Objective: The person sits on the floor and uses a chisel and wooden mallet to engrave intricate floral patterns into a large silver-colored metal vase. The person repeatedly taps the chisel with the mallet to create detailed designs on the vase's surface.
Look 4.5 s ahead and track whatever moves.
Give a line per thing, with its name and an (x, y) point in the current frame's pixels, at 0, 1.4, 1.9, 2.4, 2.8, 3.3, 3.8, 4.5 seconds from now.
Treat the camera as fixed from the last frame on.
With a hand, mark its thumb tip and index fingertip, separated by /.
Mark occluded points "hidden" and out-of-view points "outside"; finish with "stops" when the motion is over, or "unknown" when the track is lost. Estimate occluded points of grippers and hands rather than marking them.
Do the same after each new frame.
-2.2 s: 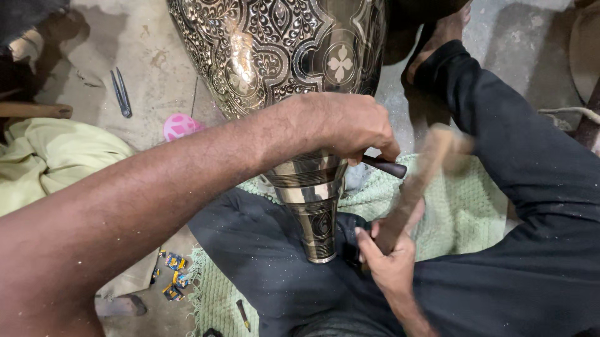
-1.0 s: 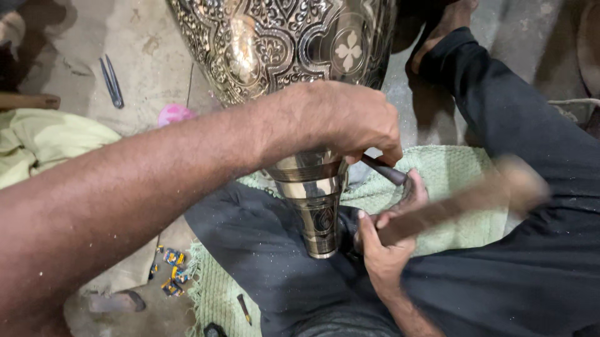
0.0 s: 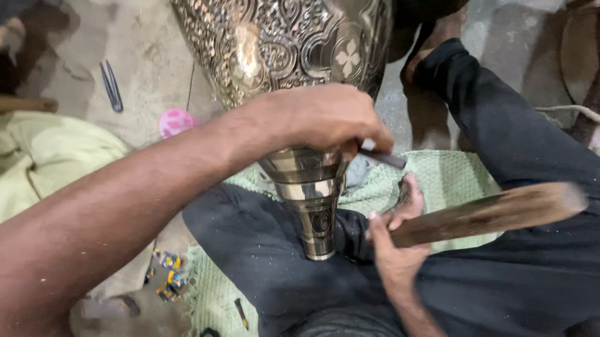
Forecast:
dark metal chisel: (382, 157) (379, 133) (378, 153) (379, 166) (379, 173) (377, 174) (376, 177) (353, 134)
wooden mallet stick: (483, 215) (433, 152) (470, 187) (456, 202) (482, 224) (432, 193) (489, 256) (445, 148)
left hand: (363, 147)/(382, 150) (344, 138)/(378, 121) (355, 146)/(378, 140) (353, 154)/(379, 154) (363, 157)/(383, 162) (351, 163)/(380, 167) (352, 161)/(366, 163) (329, 138)/(355, 116)
right hand: (373, 218)/(413, 185) (412, 223)/(425, 208) (398, 217)/(414, 208) (378, 223)/(391, 217) (380, 225)/(395, 232) (368, 219)/(397, 185) (380, 221)/(411, 195) (432, 215)/(454, 206)

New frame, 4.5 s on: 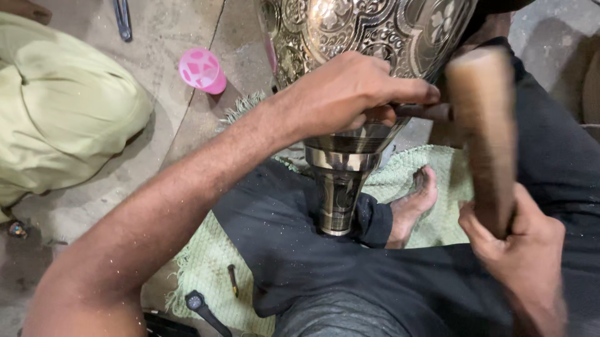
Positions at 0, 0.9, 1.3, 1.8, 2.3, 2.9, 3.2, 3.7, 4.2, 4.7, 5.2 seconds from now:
large engraved metal vase: (361, 37) (361, 37) (361, 37) (361, 37) (361, 37) (361, 37) (361, 37) (361, 37) (355, 17) (355, 19) (365, 19)
dark metal chisel: (422, 111) (412, 130) (405, 142) (400, 163) (391, 174) (392, 172) (391, 168) outside outside outside (255, 16)
wooden mallet stick: (487, 145) (484, 165) (453, 178) (501, 246) (471, 236) (486, 248) (481, 272) (370, 267) hidden hidden hidden
left hand: (388, 112)/(436, 92) (376, 123)/(424, 118) (371, 127)/(420, 133) (380, 144)/(411, 159) (373, 156)/(392, 170) (367, 153)/(387, 164) (373, 148)/(387, 157) outside outside outside (255, 15)/(283, 17)
right hand: (461, 207)/(483, 202) (435, 213)/(448, 211) (428, 216)/(438, 223) (410, 206)/(418, 221) outside outside outside outside (480, 45)/(461, 34) outside outside

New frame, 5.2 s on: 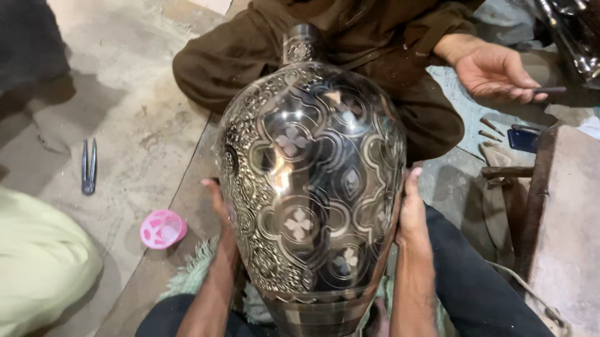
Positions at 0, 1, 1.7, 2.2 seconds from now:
dark metal chisel: (215, 182) hidden (160, 310) (192, 261)
left hand: (215, 182)/(241, 181) (238, 181)/(256, 176) (176, 309)/(153, 294) (210, 284)/(204, 251)
right hand: (418, 173)/(387, 163) (411, 182)/(393, 169) (422, 145)/(415, 136) (406, 147)/(388, 141)

